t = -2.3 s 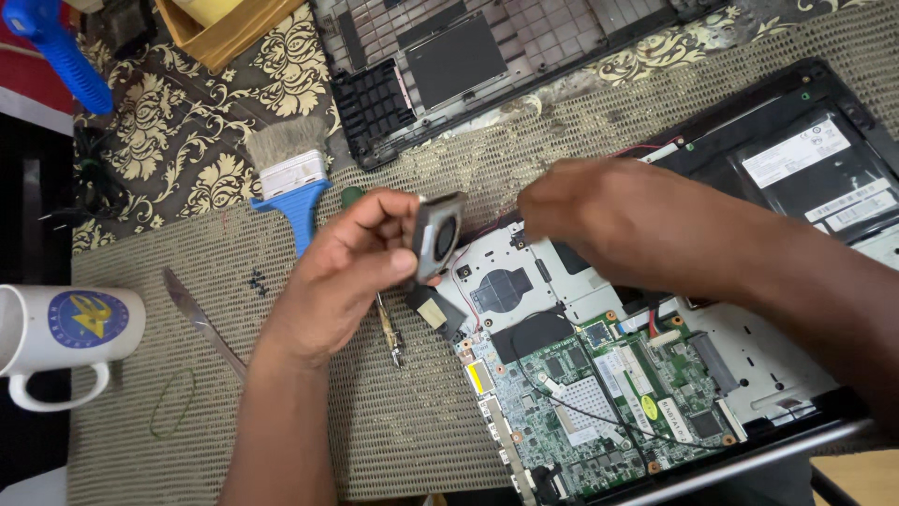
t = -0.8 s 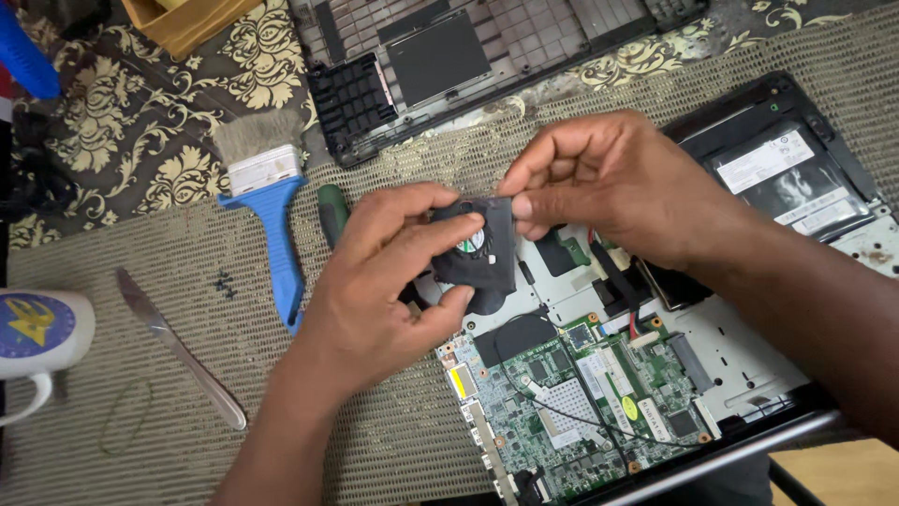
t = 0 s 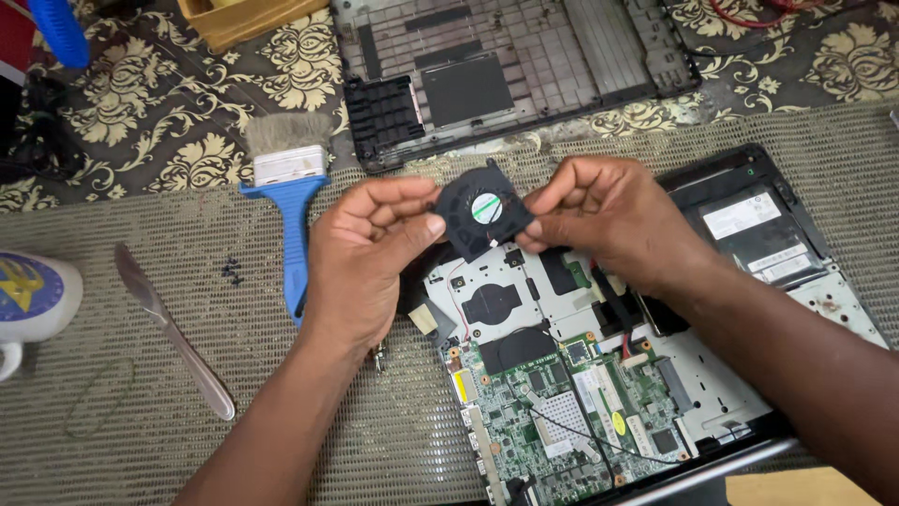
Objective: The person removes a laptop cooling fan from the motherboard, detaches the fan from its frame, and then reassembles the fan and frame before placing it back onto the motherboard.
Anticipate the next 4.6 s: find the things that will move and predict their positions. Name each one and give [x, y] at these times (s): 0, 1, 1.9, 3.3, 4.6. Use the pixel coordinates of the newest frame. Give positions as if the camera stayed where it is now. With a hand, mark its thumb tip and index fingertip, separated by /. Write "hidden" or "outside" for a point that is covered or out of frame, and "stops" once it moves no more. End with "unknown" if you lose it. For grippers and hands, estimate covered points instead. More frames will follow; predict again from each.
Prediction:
black laptop cooling fan: [483, 211] [483, 238] [500, 286] [511, 290] [440, 218]
left hand: [443, 226]/[426, 186] [450, 219]/[440, 186] [506, 339]/[483, 250] [515, 316]/[504, 270] [428, 221]/[406, 168]
right hand: [529, 232]/[532, 219] [527, 230]/[523, 224] [553, 291]/[513, 248] [541, 318]/[517, 245] [543, 200]/[539, 211]

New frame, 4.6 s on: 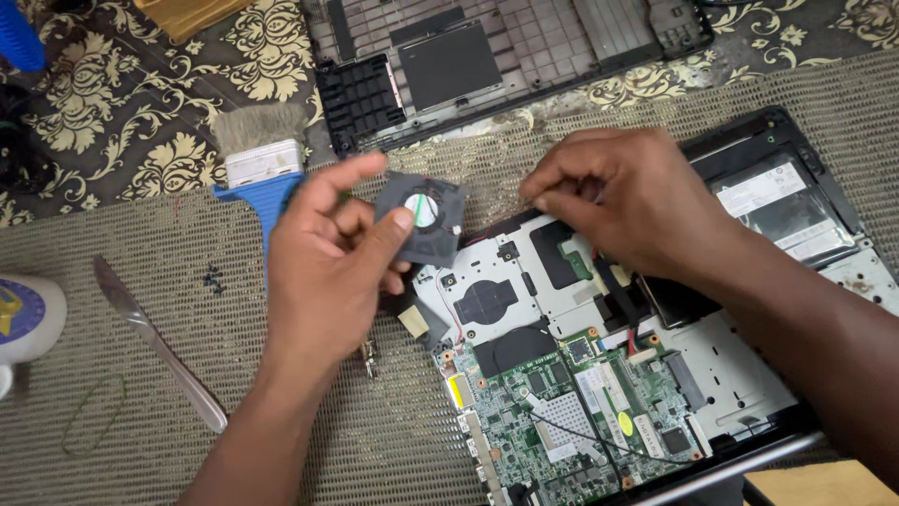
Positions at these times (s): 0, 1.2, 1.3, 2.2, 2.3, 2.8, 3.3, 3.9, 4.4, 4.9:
black laptop cooling fan: [421, 216] [501, 293] [502, 297] [504, 304] [502, 307] [503, 304] [496, 299] [492, 295] [481, 298] [480, 299]
left hand: [407, 223]/[380, 163] [505, 347]/[498, 267] [502, 348]/[497, 275] [492, 355]/[506, 288] [489, 359]/[499, 301] [486, 360]/[502, 296] [444, 319]/[477, 249] [426, 244]/[391, 249] [404, 225]/[408, 246] [387, 217]/[389, 239]
right hand: [534, 191]/[530, 202] [543, 188]/[530, 170] [531, 209]/[522, 189] [534, 302]/[505, 258] [534, 298]/[502, 257] [530, 285]/[507, 260] [524, 348]/[484, 261] [521, 336]/[475, 254] [507, 342]/[467, 258] [502, 340]/[455, 258]

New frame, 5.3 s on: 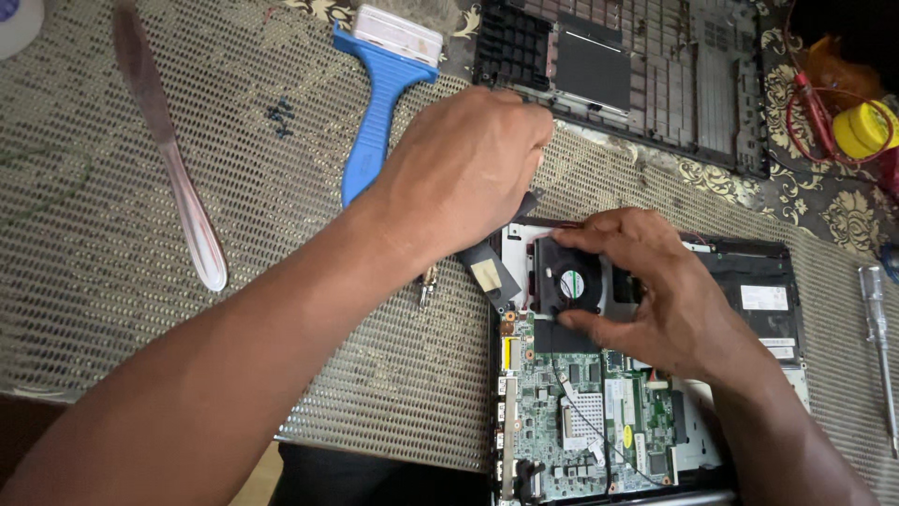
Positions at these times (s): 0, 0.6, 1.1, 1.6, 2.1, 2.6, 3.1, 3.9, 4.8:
black laptop cooling fan: [570, 281] [584, 276] [582, 263] [582, 266] [592, 264] [601, 270] [603, 274] [596, 279] [593, 286]
left hand: [531, 148]/[506, 173] [531, 151]/[504, 163] [538, 153]/[534, 132] [542, 154]/[537, 135] [581, 239]/[565, 229] [595, 314]/[612, 249] [599, 304]/[639, 241] [592, 314]/[627, 247] [581, 338]/[612, 266]
right hand: [567, 324]/[563, 235] [591, 315]/[567, 234] [557, 303]/[596, 224] [576, 314]/[573, 222] [609, 318]/[602, 215] [648, 259]/[610, 235] [616, 291]/[599, 240] [609, 291]/[600, 250] [615, 290]/[606, 257]

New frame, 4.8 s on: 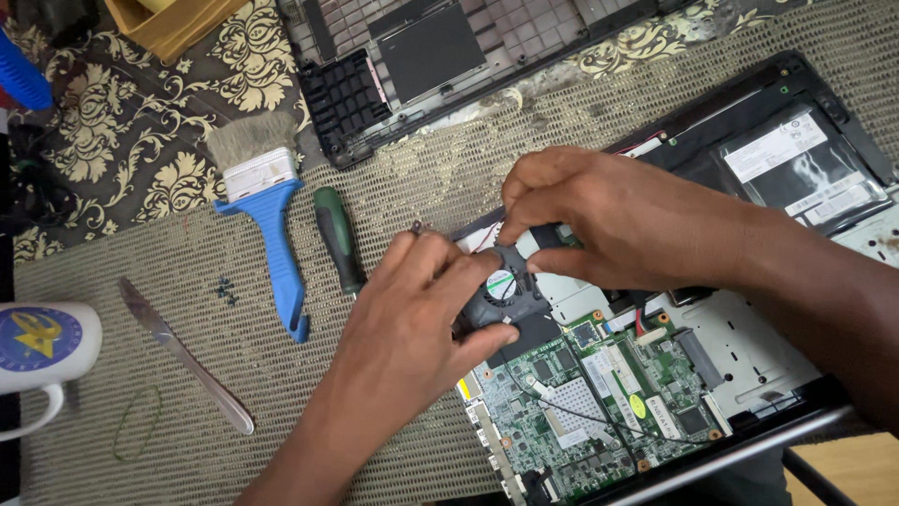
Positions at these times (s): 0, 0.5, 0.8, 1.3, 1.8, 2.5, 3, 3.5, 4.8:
black laptop cooling fan: [499, 287] [451, 274] [456, 269] [459, 243] [462, 237] [484, 263] [470, 246] [478, 236] [507, 284]
left hand: [514, 342]/[497, 262] [462, 303]/[475, 217] [468, 279]/[469, 239] [444, 265]/[441, 240] [438, 247]/[432, 230] [441, 267]/[448, 265] [439, 259]/[420, 193] [453, 275]/[416, 293] [516, 320]/[521, 261]
right hand: [530, 272]/[504, 246] [510, 266]/[486, 251] [492, 277]/[486, 259] [488, 260]/[475, 230] [495, 229]/[469, 199] [532, 313]/[463, 211] [500, 282]/[446, 192] [516, 218]/[479, 164] [516, 249]/[508, 248]

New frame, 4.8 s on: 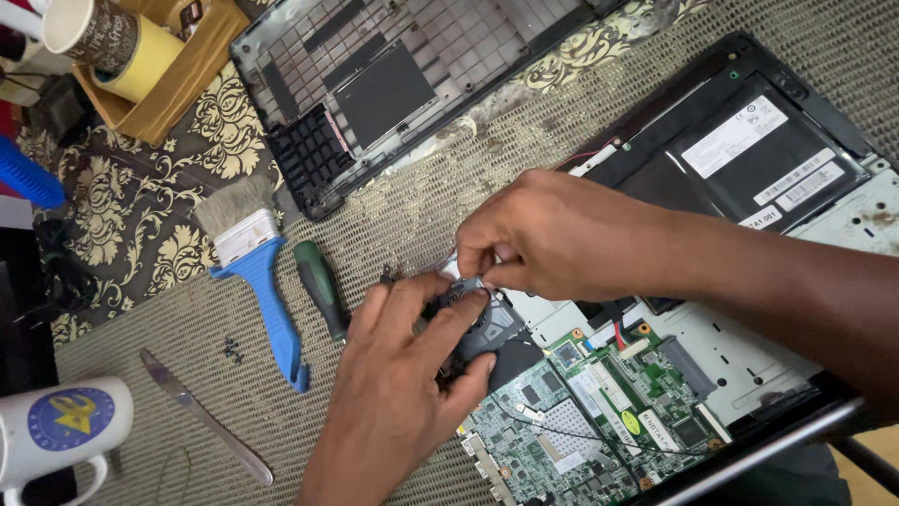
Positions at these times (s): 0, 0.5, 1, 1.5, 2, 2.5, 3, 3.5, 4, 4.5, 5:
black laptop cooling fan: [475, 318] [478, 319] [474, 313] [472, 315] [472, 319] [468, 316] [469, 321] [442, 300] [465, 303] [456, 295] [469, 303]
left hand: [488, 353]/[481, 296] [487, 353]/[488, 305] [501, 353]/[483, 311] [484, 349]/[486, 294] [484, 353]/[480, 299] [482, 346]/[475, 295] [480, 346]/[473, 298] [453, 325]/[438, 278] [439, 318]/[415, 223] [406, 310]/[424, 295] [336, 261]/[339, 235]
right hand: [482, 280]/[474, 281] [484, 300]/[478, 283] [500, 290]/[474, 271] [508, 294]/[472, 274] [508, 271]/[480, 265] [513, 277]/[477, 260] [513, 290]/[472, 270] [472, 271]/[465, 256] [458, 263]/[441, 243] [492, 286]/[468, 249] [515, 340]/[445, 259]

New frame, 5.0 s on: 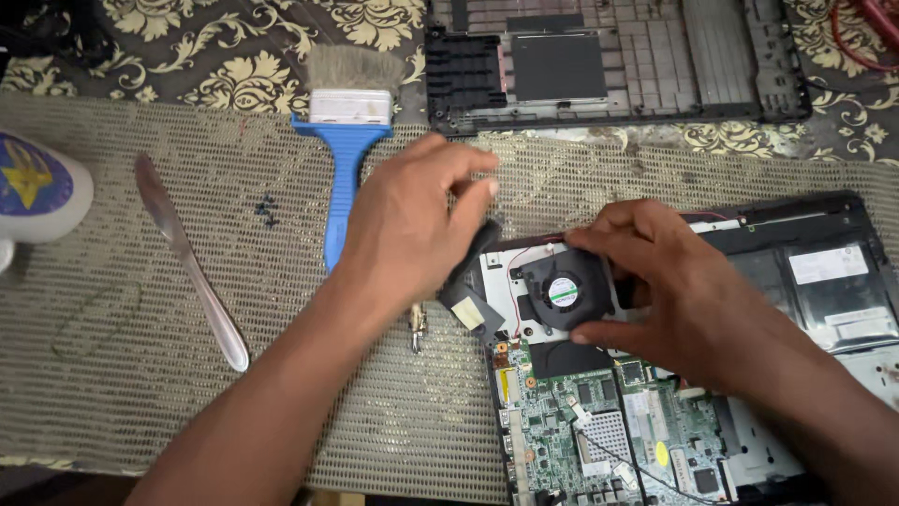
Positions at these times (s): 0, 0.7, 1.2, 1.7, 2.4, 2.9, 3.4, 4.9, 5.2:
left hand: [488, 182]/[492, 161] [487, 169]/[488, 162] [557, 322]/[551, 267] [581, 347]/[588, 286] [542, 265]/[533, 249] [513, 267]/[511, 259] [518, 254]/[523, 245] [519, 280]/[501, 288] [528, 272]/[499, 295]
right hand: [588, 342]/[568, 239] [573, 353]/[566, 256] [631, 307]/[593, 215] [605, 288]/[612, 280] [611, 333]/[583, 252] [591, 349]/[582, 264] [598, 341]/[584, 262] [585, 339]/[569, 258] [587, 342]/[566, 258]

